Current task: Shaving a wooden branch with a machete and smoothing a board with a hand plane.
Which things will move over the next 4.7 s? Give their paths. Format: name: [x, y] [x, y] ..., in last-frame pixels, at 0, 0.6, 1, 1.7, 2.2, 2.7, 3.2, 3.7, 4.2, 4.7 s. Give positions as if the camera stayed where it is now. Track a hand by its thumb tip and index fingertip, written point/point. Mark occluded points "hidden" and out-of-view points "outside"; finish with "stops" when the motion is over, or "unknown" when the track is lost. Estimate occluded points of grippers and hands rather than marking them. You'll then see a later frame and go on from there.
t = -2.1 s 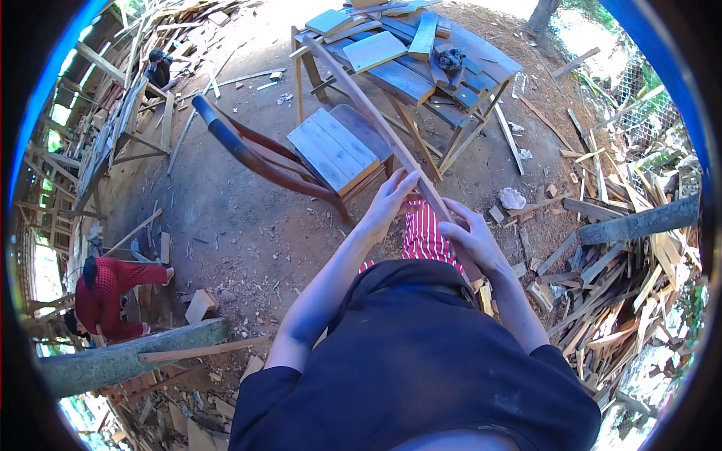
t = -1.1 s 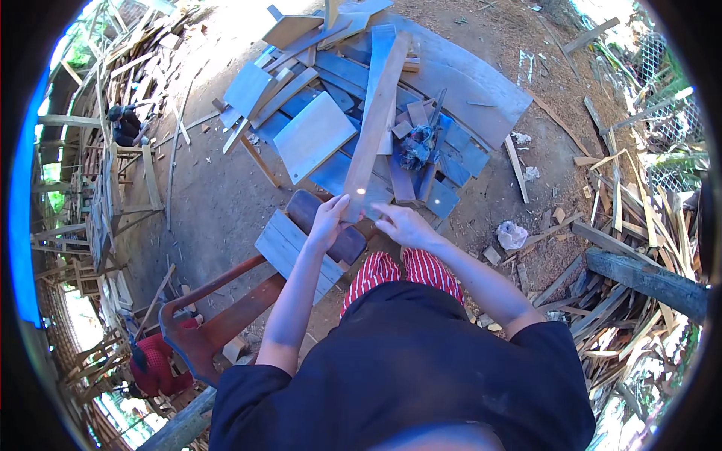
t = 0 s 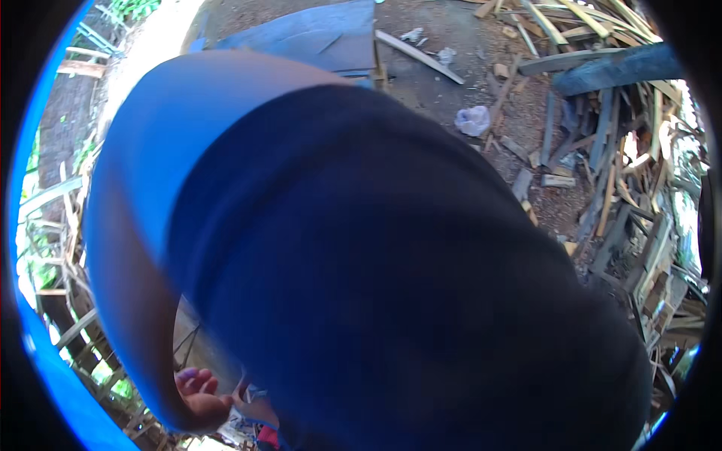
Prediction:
long narrow brown plank: [255, 139] [257, 133] [230, 143] [207, 127] [207, 142] stops
long blade with rag-wrapped handle: [288, 118] [288, 118] [288, 118] [307, 114] [306, 115] [302, 113] [302, 114] [307, 110] [317, 96] [319, 92]
left hand: [275, 241]/[281, 237] [301, 204]/[272, 201] [261, 223]/[243, 217] [210, 196]/[191, 183] [239, 196]/[234, 177] [236, 199]/[233, 181] [233, 201]/[231, 184] [238, 195]/[233, 177] [236, 181]/[228, 166] [234, 177]/[225, 166]
right hand: [205, 373]/[193, 362] [302, 172]/[298, 169] [316, 147]/[299, 120] [328, 150]/[323, 133] [322, 144]/[326, 130] [311, 142]/[325, 131] [314, 142]/[326, 135] [320, 134]/[334, 119] [330, 117]/[336, 101] [325, 109]/[327, 94]

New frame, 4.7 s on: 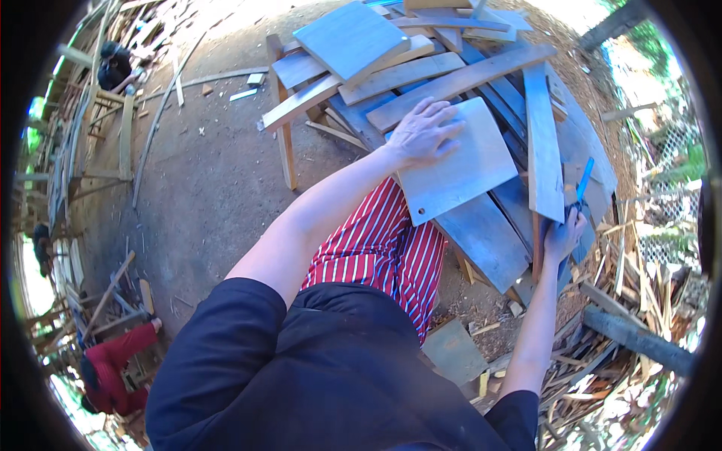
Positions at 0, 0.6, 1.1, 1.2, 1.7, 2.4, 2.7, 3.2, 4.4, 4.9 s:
left hand: [456, 146]/[464, 126] [443, 138]/[451, 122] [423, 152]/[438, 134] [424, 152]/[438, 133] [424, 151]/[433, 133] [423, 153]/[434, 135] [425, 148]/[439, 131] [445, 157]/[456, 137] [440, 165]/[455, 140] [448, 148]/[458, 134]
right hand: [559, 212]/[572, 207] [556, 214]/[565, 209] [549, 234]/[560, 228] [557, 250]/[569, 248] [361, 332]/[363, 327] [383, 309]/[385, 309] [397, 306]/[400, 303] [406, 310]/[418, 295] [404, 324]/[406, 315] [426, 308]/[428, 301]

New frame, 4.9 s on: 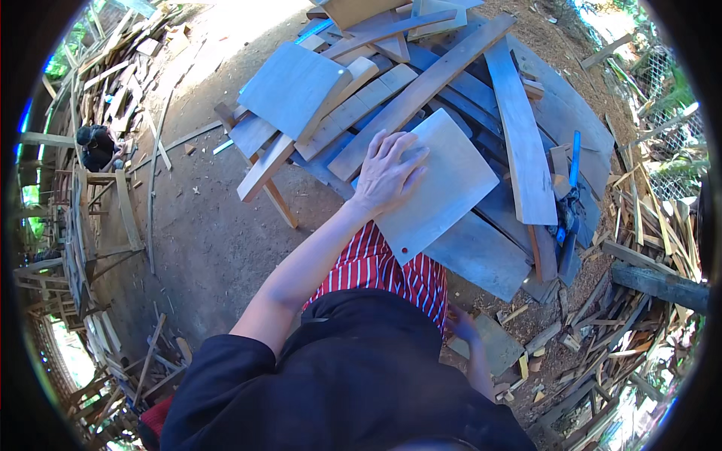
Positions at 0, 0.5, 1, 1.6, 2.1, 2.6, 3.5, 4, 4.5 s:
long narrow brown plank: [423, 88] [423, 88] [423, 88] [423, 88] [423, 88] [423, 88] [423, 88] [427, 76] [416, 66]
square cutting board with a hole: [432, 184] [432, 184] [402, 203] [323, 111] [306, 70] stops
wide pale curved board: [521, 130] [521, 130] [521, 130] [521, 130] [521, 130] [521, 130] [521, 130] [519, 132] [490, 151]
left hand: [419, 171]/[427, 154] [354, 215]/[355, 204] [372, 223]/[378, 220] [281, 146]/[290, 139] [251, 108]/[256, 100] [303, 123]/[276, 97] [362, 156]/[356, 125] [358, 171]/[352, 146] [345, 156]/[342, 130]
right hand: [444, 316]/[445, 308] [475, 224]/[477, 216] [453, 215]/[465, 196] [548, 214]/[562, 200] [545, 214]/[561, 201] [546, 210]/[560, 198] [554, 225]/[570, 216] [505, 204]/[531, 192] [434, 255]/[455, 236]

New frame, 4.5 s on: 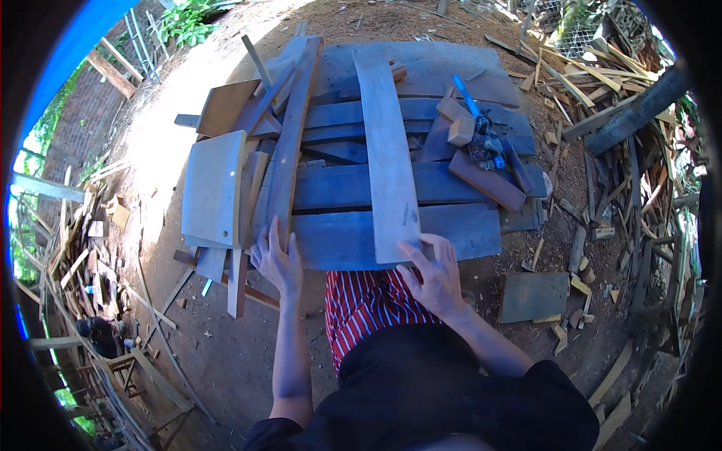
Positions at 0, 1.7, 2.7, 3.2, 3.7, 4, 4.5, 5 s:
long narrow brown plank: [291, 132] [293, 148] stops
wide pale curved board: [387, 152] [359, 176] [365, 175] [363, 164] [365, 170] [355, 170] [368, 169] [364, 166]
long blade with rag-wrapped handle: [481, 121] [366, 176] [380, 165] [366, 169] [373, 179] [371, 177] [394, 168] [365, 166]
left hand: [289, 237]/[273, 219] [356, 256]/[290, 242] [350, 256]/[301, 240] [333, 260]/[285, 243] [338, 267]/[287, 250] [349, 270]/[299, 264] [358, 249]/[313, 234] [354, 254]/[309, 243]
right hand: [403, 266]/[405, 239] [391, 202]/[373, 170] [396, 191]/[385, 160] [382, 192]/[372, 162] [389, 199]/[381, 170] [387, 196]/[381, 166] [406, 191]/[403, 160] [386, 192]/[375, 165]

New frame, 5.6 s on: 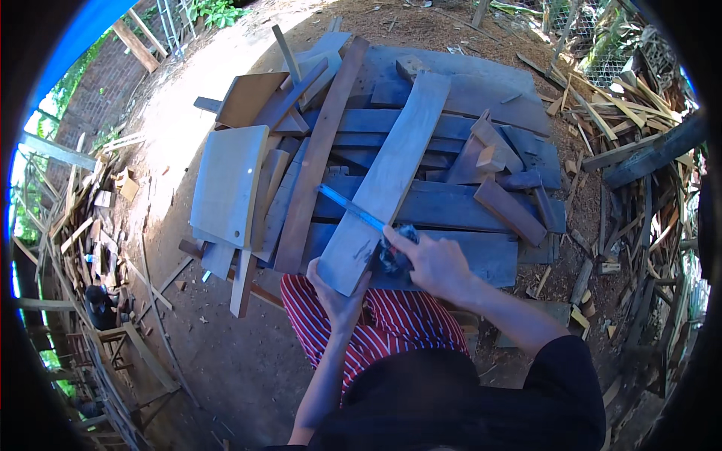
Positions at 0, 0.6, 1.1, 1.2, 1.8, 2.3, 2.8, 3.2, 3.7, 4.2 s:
wide pale curved board: [390, 175] [386, 173] [390, 168] [392, 167] [395, 167] [395, 167] [394, 166] [394, 168] [386, 170] [380, 189]
long blade with rag-wrapped handle: [384, 229] [413, 144] [417, 148] [406, 176] [434, 114] [432, 116] [432, 115] [433, 110] [420, 119] [418, 117]
left hand: [369, 275]/[321, 259] [389, 221]/[354, 170] [388, 215]/[363, 170] [391, 215]/[368, 170] [398, 208]/[380, 165] [396, 207]/[379, 163] [395, 210]/[378, 165] [397, 207]/[381, 164] [391, 203]/[363, 173] [339, 261]/[337, 252]
right hand: [414, 248]/[389, 221] [426, 165]/[416, 140] [431, 171]/[421, 150] [427, 203]/[412, 179] [440, 140]/[433, 123] [440, 139]/[435, 122] [441, 135]/[437, 120] [443, 133]/[437, 114] [427, 136]/[423, 119] [422, 134]/[422, 116]

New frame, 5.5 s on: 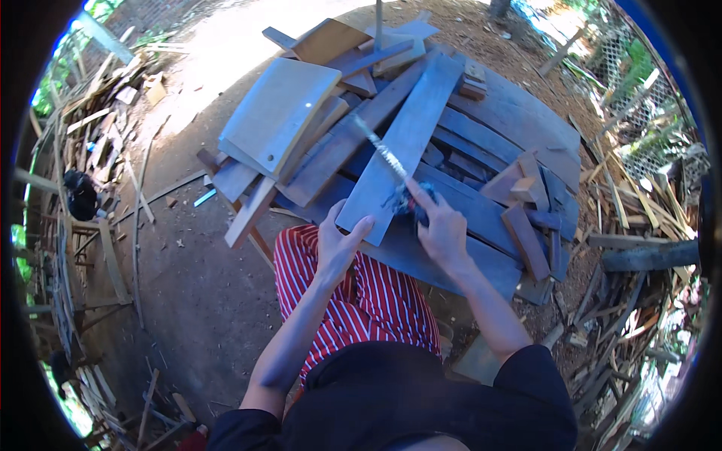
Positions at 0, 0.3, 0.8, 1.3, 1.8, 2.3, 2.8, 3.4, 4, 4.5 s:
wide pale curved board: [406, 141] [436, 150] [444, 156] [438, 162] [437, 158] [409, 178] [397, 188] [412, 182] [406, 180] [403, 185]
long blade with rag-wrapped handle: [406, 180] [437, 172] [473, 142] [492, 161] stops
small piece of sandpaper: hidden hidden hidden hidden [550, 189] [362, 236] [452, 142] [475, 119] [479, 115] [467, 123]
left hand: [370, 218]/[355, 202] [392, 217]/[378, 199] [398, 217]/[388, 200] [333, 202]/[327, 181] [396, 220]/[383, 204] [323, 239]/[330, 230] [324, 234]/[327, 228] [313, 222]/[323, 215] [304, 218]/[315, 211] [307, 220]/[317, 210]
right hand: [420, 218]/[412, 179] [446, 202]/[439, 167] [477, 166]/[476, 141] [551, 226]/[556, 206] [549, 197]/[552, 189] [374, 252]/[356, 229] [456, 157]/[452, 141] [465, 133]/[463, 129] [473, 129]/[470, 124] [459, 128]/[460, 131]

